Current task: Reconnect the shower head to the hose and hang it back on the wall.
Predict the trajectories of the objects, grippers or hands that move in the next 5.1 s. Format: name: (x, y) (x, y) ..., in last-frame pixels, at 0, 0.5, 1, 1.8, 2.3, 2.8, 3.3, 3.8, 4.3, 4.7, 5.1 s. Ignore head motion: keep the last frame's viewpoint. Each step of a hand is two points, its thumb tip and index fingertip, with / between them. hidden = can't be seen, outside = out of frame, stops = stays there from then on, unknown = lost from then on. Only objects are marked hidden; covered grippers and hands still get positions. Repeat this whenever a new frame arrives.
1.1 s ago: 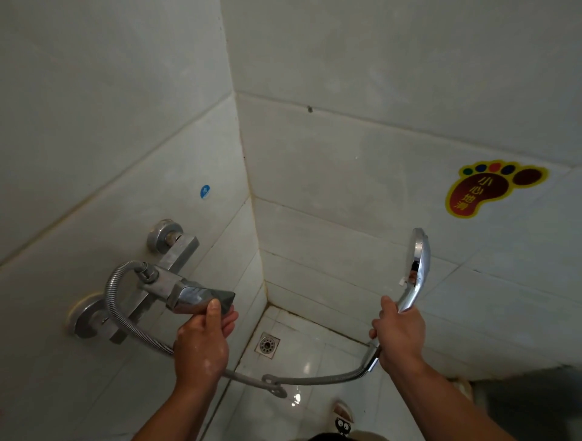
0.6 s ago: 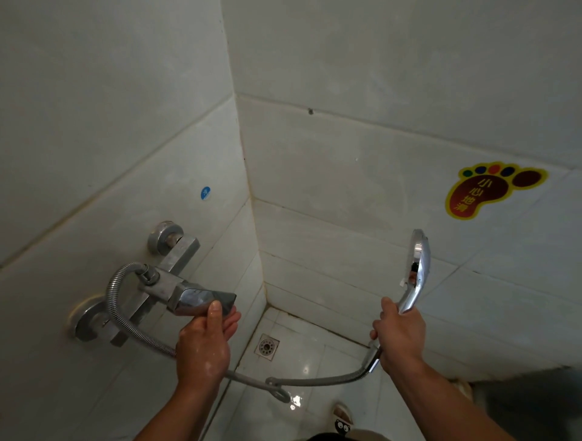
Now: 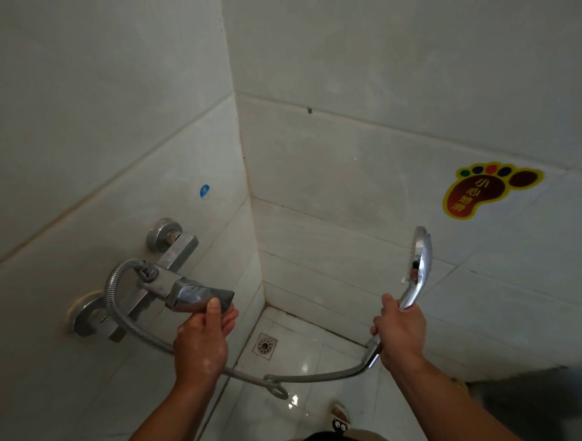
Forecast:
chrome handheld shower head: (416, 276) (401, 273) (393, 276) (391, 273) (373, 245) (329, 202) (230, 47) hidden hidden hidden hidden
chrome faucet lever: (201, 297) (200, 297) (199, 297) (194, 298) (200, 294) (215, 296) hidden hidden hidden hidden hidden
flexible metal shower hose: (272, 384) (267, 384) (263, 388) (255, 394) (282, 383) (337, 367) (272, 288) outside hidden hidden hidden
left hand: (212, 299)/(232, 307) (218, 300)/(233, 307) (220, 302)/(232, 307) (219, 299)/(227, 310) (210, 293)/(220, 306) (361, 285)/(357, 301) (271, 204)/(263, 196) unknown
right hand: (385, 298)/(388, 309) (373, 296)/(378, 309) (366, 295)/(371, 311) (360, 298)/(369, 307) (356, 279)/(369, 284) (318, 233)/(338, 247) (215, 155)/(234, 155) unknown

